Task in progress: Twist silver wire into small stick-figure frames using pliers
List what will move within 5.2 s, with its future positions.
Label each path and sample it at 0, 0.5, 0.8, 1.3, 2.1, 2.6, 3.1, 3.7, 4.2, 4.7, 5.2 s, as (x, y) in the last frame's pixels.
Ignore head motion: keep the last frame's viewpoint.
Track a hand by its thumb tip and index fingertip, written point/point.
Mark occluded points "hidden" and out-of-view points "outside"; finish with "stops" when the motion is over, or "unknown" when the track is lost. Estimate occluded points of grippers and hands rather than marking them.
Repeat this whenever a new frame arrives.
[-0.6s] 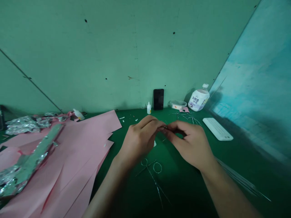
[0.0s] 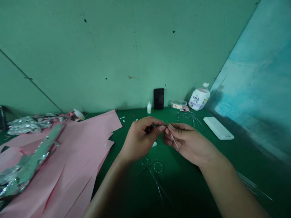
thin silver wire loop: (168, 130) (167, 130) (167, 130) (168, 131) (169, 130) (164, 132) (161, 134) (162, 133) (159, 126) stops
left hand: (165, 127)/(167, 127) (167, 123)/(168, 127) (169, 123)/(168, 129) (167, 125)/(165, 128) (169, 125)/(166, 130) (160, 124)/(161, 126) (158, 125)/(161, 129) (160, 127)/(164, 128) (155, 120)/(157, 121) (156, 121)/(159, 120) (153, 119)/(156, 120)
right hand: (168, 127)/(170, 134) (167, 126)/(169, 132) (168, 125)/(172, 134) (168, 124)/(172, 136) (170, 125)/(170, 136) (164, 128)/(163, 134) (159, 132)/(159, 134) (161, 131)/(161, 138) (163, 127)/(162, 122) (166, 125)/(164, 123) (166, 126)/(164, 122)

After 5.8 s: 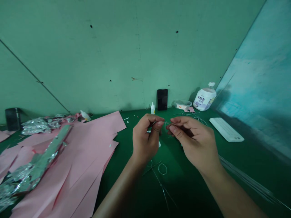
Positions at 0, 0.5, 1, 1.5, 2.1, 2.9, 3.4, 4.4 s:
left hand: (160, 121)/(162, 123) (160, 122)/(163, 123) (159, 122)/(164, 123) (162, 122)/(166, 123) (163, 124)/(166, 127) (161, 124)/(164, 127) (167, 124)/(172, 119) (166, 123)/(170, 119)
right hand: (171, 126)/(169, 121) (172, 126)/(172, 122) (172, 126)/(171, 122) (171, 125)/(171, 122) (173, 124)/(170, 126) (171, 127)/(170, 130) (176, 123)/(173, 121) (173, 125)/(173, 126)

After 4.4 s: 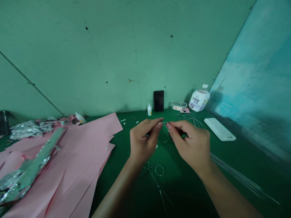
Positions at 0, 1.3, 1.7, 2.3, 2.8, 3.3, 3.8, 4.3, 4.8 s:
left hand: (162, 124)/(165, 120) (163, 124)/(165, 124) (160, 126)/(163, 126) (167, 128)/(165, 125) (168, 124)/(168, 127) (165, 123)/(164, 125) (164, 125)/(164, 126) (164, 130)/(161, 135) (160, 134)/(162, 139)
right hand: (168, 126)/(169, 127) (169, 127)/(167, 128) (169, 128)/(167, 129) (170, 125)/(167, 126) (171, 125)/(168, 126) (171, 126)/(168, 128) (170, 127)/(167, 128) (170, 131)/(168, 135) (171, 133)/(166, 140)

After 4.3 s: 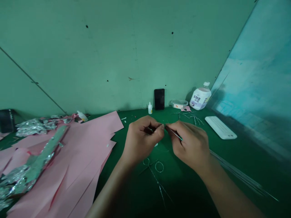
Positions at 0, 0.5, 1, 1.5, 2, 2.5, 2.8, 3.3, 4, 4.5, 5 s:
left hand: (163, 127)/(161, 132) (159, 131)/(161, 136) (158, 130)/(165, 129) (160, 126)/(161, 132) (154, 124)/(161, 128) (157, 126)/(161, 130) (161, 127)/(163, 133) (159, 124)/(163, 125) (162, 127)/(164, 130) (163, 120)/(159, 132) (159, 122)/(161, 127)
right hand: (169, 128)/(167, 132) (170, 130)/(165, 137) (167, 128)/(167, 134) (166, 128)/(163, 131) (163, 131)/(161, 132) (161, 134)/(163, 133) (166, 128)/(169, 136) (164, 125)/(165, 132) (164, 122)/(161, 124) (171, 123)/(166, 123) (172, 126)/(166, 127)

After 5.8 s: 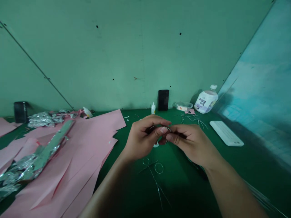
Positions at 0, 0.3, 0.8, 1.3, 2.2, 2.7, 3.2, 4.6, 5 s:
thin silver wire loop: (163, 133) (165, 135) (162, 132) (155, 156) hidden outside outside outside outside
left hand: (166, 128)/(169, 124) (168, 131)/(172, 126) (165, 131)/(159, 129) (164, 133)/(170, 138) unknown
right hand: (164, 137)/(158, 137) (165, 141)/(160, 141) (164, 135)/(167, 141) (164, 135)/(163, 141) unknown

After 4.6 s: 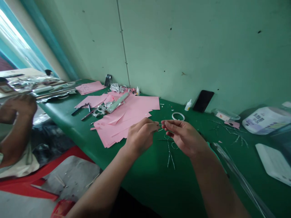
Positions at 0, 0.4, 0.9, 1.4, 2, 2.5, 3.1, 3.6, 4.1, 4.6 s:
thin silver wire loop: (161, 133) (161, 127) (158, 128) (158, 132) (161, 135) (161, 132) (161, 131) (156, 129) (159, 130) (158, 128)
left hand: (152, 127)/(159, 131) (156, 119)/(146, 119) (156, 115)/(148, 115) (152, 120)/(151, 119) (155, 124)/(155, 127) (154, 121)/(151, 120) (157, 132)/(159, 136) (147, 129)/(151, 135) (151, 124)/(147, 127) (152, 118)/(146, 122)
right hand: (164, 122)/(162, 123) (167, 119)/(165, 118) (168, 122)/(164, 121) (167, 125)/(163, 131) (171, 133)/(174, 142) (168, 127)/(169, 132) (163, 127)/(162, 132) (161, 124)/(160, 124) (168, 121)/(163, 122) (169, 120)/(164, 121)

